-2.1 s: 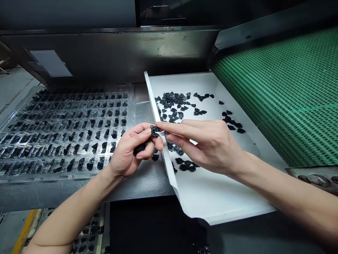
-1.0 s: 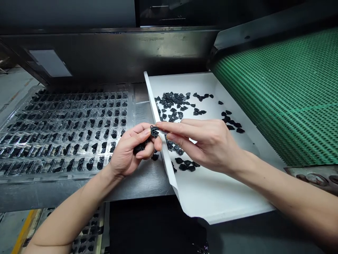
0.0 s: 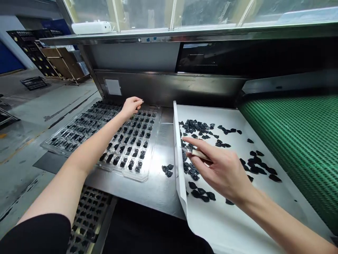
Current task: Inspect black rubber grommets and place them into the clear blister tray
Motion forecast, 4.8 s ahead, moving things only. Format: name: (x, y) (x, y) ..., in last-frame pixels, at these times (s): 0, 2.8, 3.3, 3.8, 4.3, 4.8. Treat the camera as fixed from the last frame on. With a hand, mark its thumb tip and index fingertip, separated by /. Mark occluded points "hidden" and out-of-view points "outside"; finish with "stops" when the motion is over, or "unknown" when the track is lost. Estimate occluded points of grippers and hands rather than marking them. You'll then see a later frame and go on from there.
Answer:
small trimming knife with pale handle: (200, 155) hidden (194, 156) (189, 159) (193, 160) (198, 155)
black rubber grommet: hidden (175, 151) (176, 149) (177, 148) (178, 160) (180, 157)
left hand: (143, 102)/(144, 104) (175, 150)/(179, 151) (175, 149)/(179, 150) (176, 149)/(177, 149) (180, 155)/(178, 164) (181, 163)/(180, 150)

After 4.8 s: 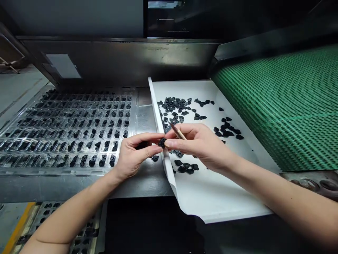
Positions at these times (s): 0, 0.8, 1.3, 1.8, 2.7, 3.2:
small trimming knife with pale handle: (181, 135) (175, 138) (174, 140) stops
black rubber grommet: (162, 143) (157, 136) stops
handful of black rubber grommets: (143, 145) (140, 138) stops
left hand: (164, 148)/(161, 133) (155, 135)/(157, 129) (155, 134)/(157, 131) (154, 136)/(156, 132) (154, 137)/(154, 135) (153, 136)/(153, 134)
right hand: (162, 145)/(165, 143) (169, 139)/(162, 125) (168, 141)/(162, 127) (169, 141)/(160, 128) (170, 141)/(160, 130) (167, 143)/(158, 129)

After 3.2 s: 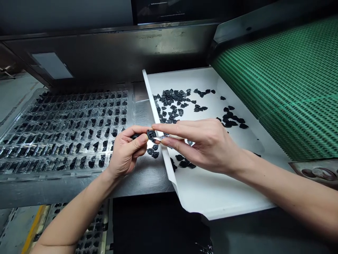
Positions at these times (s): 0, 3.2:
small trimming knife with pale handle: (171, 138) (177, 125)
black rubber grommet: (151, 135) (117, 125)
left hand: (149, 134)/(149, 131) (113, 128)/(115, 116)
right hand: (163, 140)/(154, 126) (169, 129)/(161, 118)

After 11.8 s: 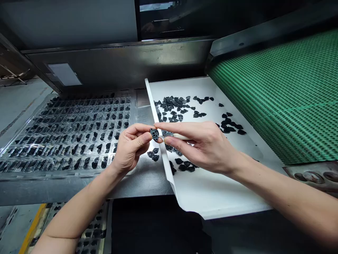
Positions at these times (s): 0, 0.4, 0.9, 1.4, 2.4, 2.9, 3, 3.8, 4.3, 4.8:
small trimming knife with pale handle: (175, 137) (175, 138) (175, 137) (174, 137) (188, 126) (181, 135) (180, 135) (180, 133) (181, 136) (176, 140)
black rubber grommet: (154, 133) (154, 135) (154, 136) (154, 135) (160, 142) (162, 142) (160, 141) (161, 142) (162, 141) (108, 95)
left hand: (152, 133)/(153, 130) (152, 133)/(152, 132) (152, 134)/(152, 133) (151, 133)/(152, 133) (158, 139)/(160, 136) (161, 143)/(160, 136) (161, 142)/(160, 135) (161, 141)/(161, 136) (160, 140)/(162, 137) (107, 94)/(109, 95)
right hand: (166, 139)/(157, 125) (167, 138)/(156, 126) (167, 138)/(157, 126) (167, 139)/(156, 127) (172, 127)/(169, 121) (168, 140)/(168, 145) (167, 140)/(167, 145) (166, 143)/(168, 145) (165, 142)/(167, 147) (172, 139)/(170, 143)

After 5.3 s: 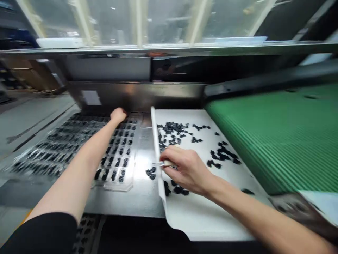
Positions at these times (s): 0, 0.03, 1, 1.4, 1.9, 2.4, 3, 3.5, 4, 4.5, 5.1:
small trimming knife with pale handle: (166, 164) (165, 164) (168, 157) (161, 167) (164, 166) (172, 157) (168, 158) (169, 151) (168, 149) (166, 152) (163, 155)
black rubber grommet: hidden hidden hidden hidden (149, 162) (152, 157) (153, 155) (154, 154) (153, 155) (147, 151) (148, 152)
left hand: (128, 110)/(125, 112) (129, 110)/(126, 113) (139, 131)/(158, 133) (140, 141)/(158, 134) (147, 137)/(167, 151) (156, 147)/(159, 157) (153, 149)/(159, 142) (154, 157)/(162, 147) (152, 153)/(158, 152) (147, 149)/(148, 147) (146, 151)/(148, 149)
right hand: (166, 163)/(161, 164) (165, 164)/(160, 164) (157, 159)/(157, 155) (152, 168)/(145, 159) (161, 162)/(149, 159) (162, 155)/(155, 153) (154, 159)/(156, 159) (153, 153)/(160, 157) (152, 153)/(160, 159) (160, 152)/(155, 144) (159, 156)/(153, 145)

